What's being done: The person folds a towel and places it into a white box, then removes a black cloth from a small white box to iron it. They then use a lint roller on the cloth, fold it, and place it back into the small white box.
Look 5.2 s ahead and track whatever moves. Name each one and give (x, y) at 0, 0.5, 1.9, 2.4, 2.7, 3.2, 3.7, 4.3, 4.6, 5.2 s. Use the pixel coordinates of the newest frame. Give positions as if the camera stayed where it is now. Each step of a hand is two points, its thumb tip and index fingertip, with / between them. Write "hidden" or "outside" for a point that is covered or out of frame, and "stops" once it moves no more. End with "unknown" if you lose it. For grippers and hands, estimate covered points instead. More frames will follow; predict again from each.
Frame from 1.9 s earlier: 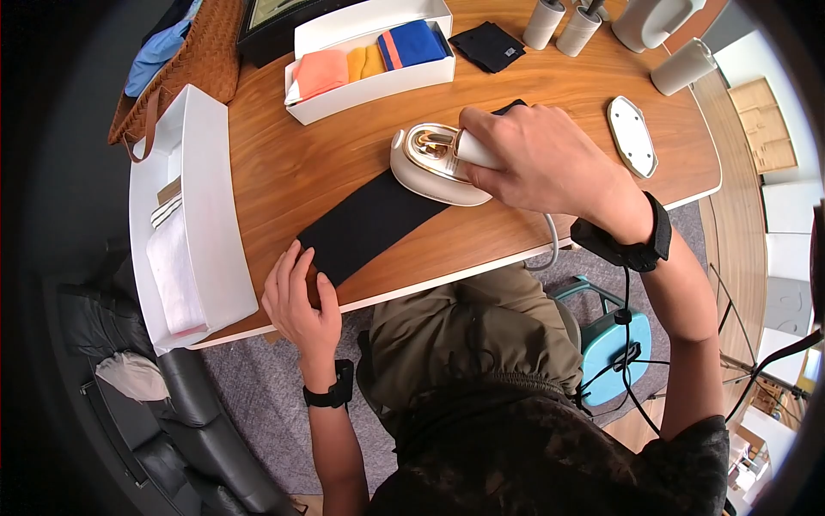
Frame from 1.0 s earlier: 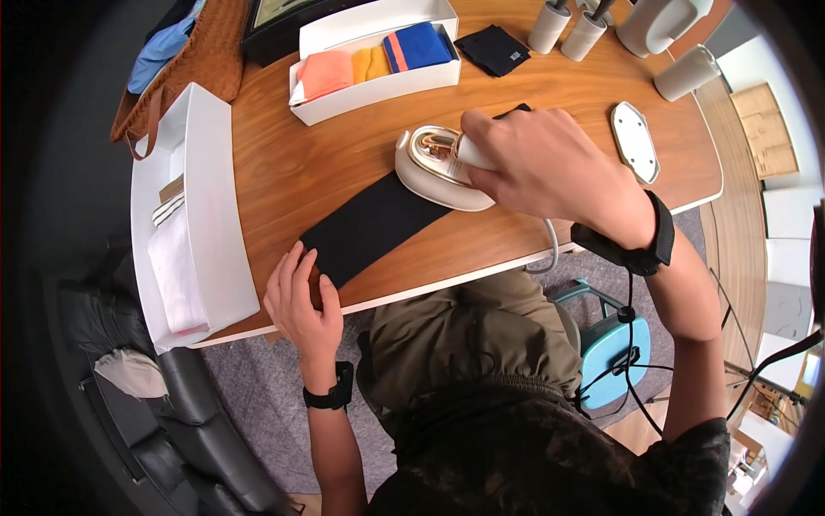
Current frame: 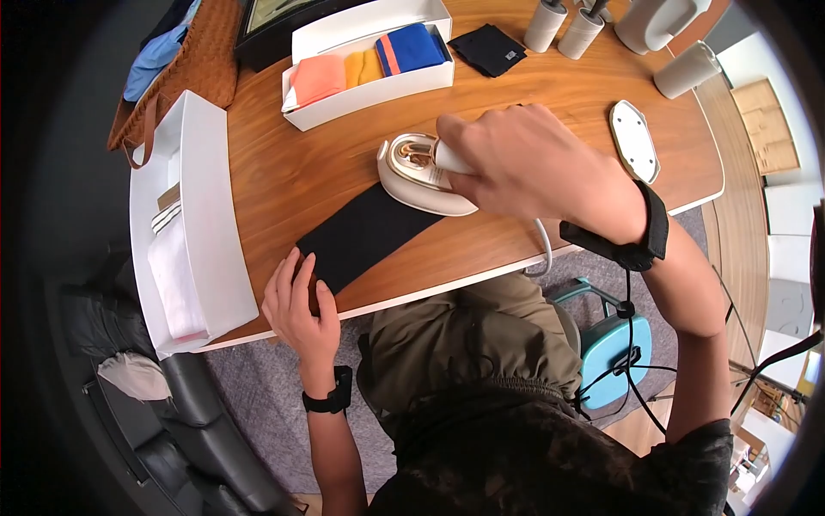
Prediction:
white and gold handheld iron: (429, 173) (421, 171) (413, 162) (414, 163) (414, 161) (412, 165) (411, 166) (414, 165) stops
right hand: (467, 170)/(476, 147) (459, 168)/(468, 147) (443, 158)/(456, 141) (443, 160)/(455, 140) (441, 158)/(456, 138) (447, 164)/(456, 140) (446, 167)/(457, 142) (448, 167)/(458, 140) (447, 165)/(459, 138) (447, 157)/(461, 133)

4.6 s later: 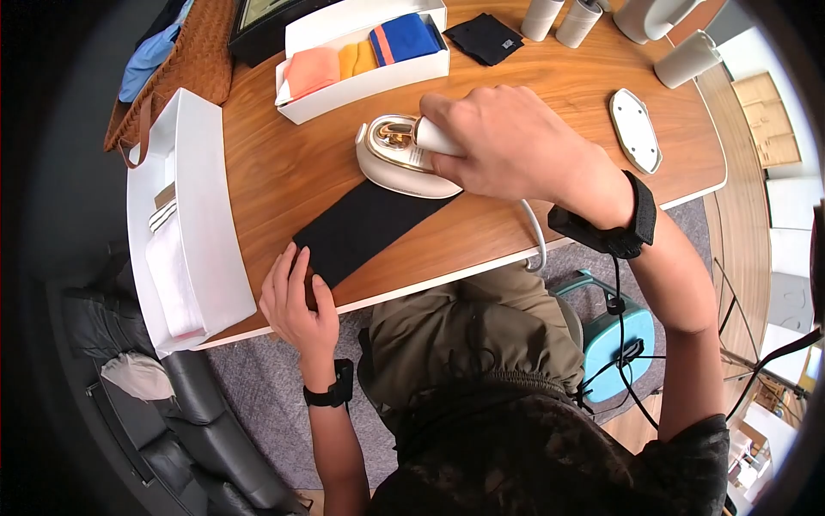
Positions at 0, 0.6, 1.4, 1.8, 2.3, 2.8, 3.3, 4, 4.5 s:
white and gold handheld iron: (410, 155) (411, 149) (409, 160) (407, 164) (406, 157) (404, 153) (409, 158) (419, 171) (418, 166)
right hand: (443, 154)/(455, 127) (443, 146)/(457, 122) (447, 155)/(456, 136) (448, 157)/(457, 140) (437, 151)/(447, 126) (433, 148)/(445, 122) (433, 157)/(450, 130) (446, 165)/(460, 134) (447, 160)/(465, 142)

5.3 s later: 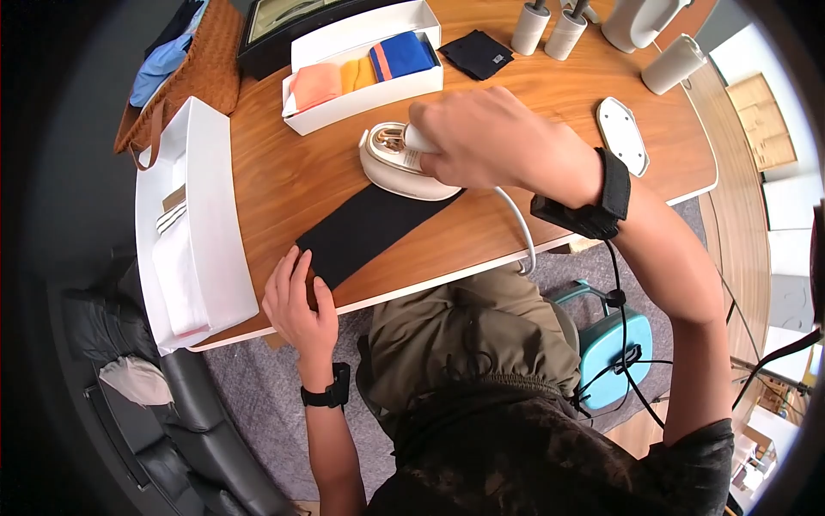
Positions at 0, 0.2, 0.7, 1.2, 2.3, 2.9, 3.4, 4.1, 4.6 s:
white and gold handheld iron: (410, 161) (412, 171) (412, 170) (414, 175) (405, 163) (405, 181) (407, 181) (412, 175) (404, 166)
right hand: (436, 155)/(450, 139) (441, 163)/(454, 146) (441, 164)/(458, 151) (446, 170)/(463, 154) (433, 158)/(449, 142) (439, 179)/(450, 156) (437, 178)/(451, 157) (443, 175)/(453, 150) (431, 163)/(445, 145)

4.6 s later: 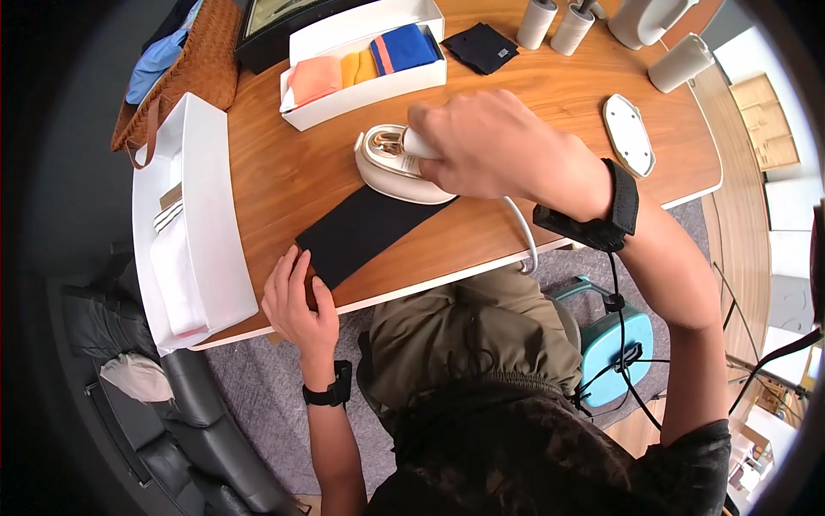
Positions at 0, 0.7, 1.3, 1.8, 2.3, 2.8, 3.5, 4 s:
white and gold handheld iron: (406, 164) (410, 162) (421, 144) (420, 152) (419, 152) (442, 146) (425, 122) (441, 128)
right hand: (435, 161)/(449, 142) (437, 159)/(450, 134) (446, 137)/(460, 118) (444, 152)/(456, 129) (449, 145)/(457, 135) (474, 139)/(477, 127) (460, 150)/(436, 123) (482, 153)/(477, 144)

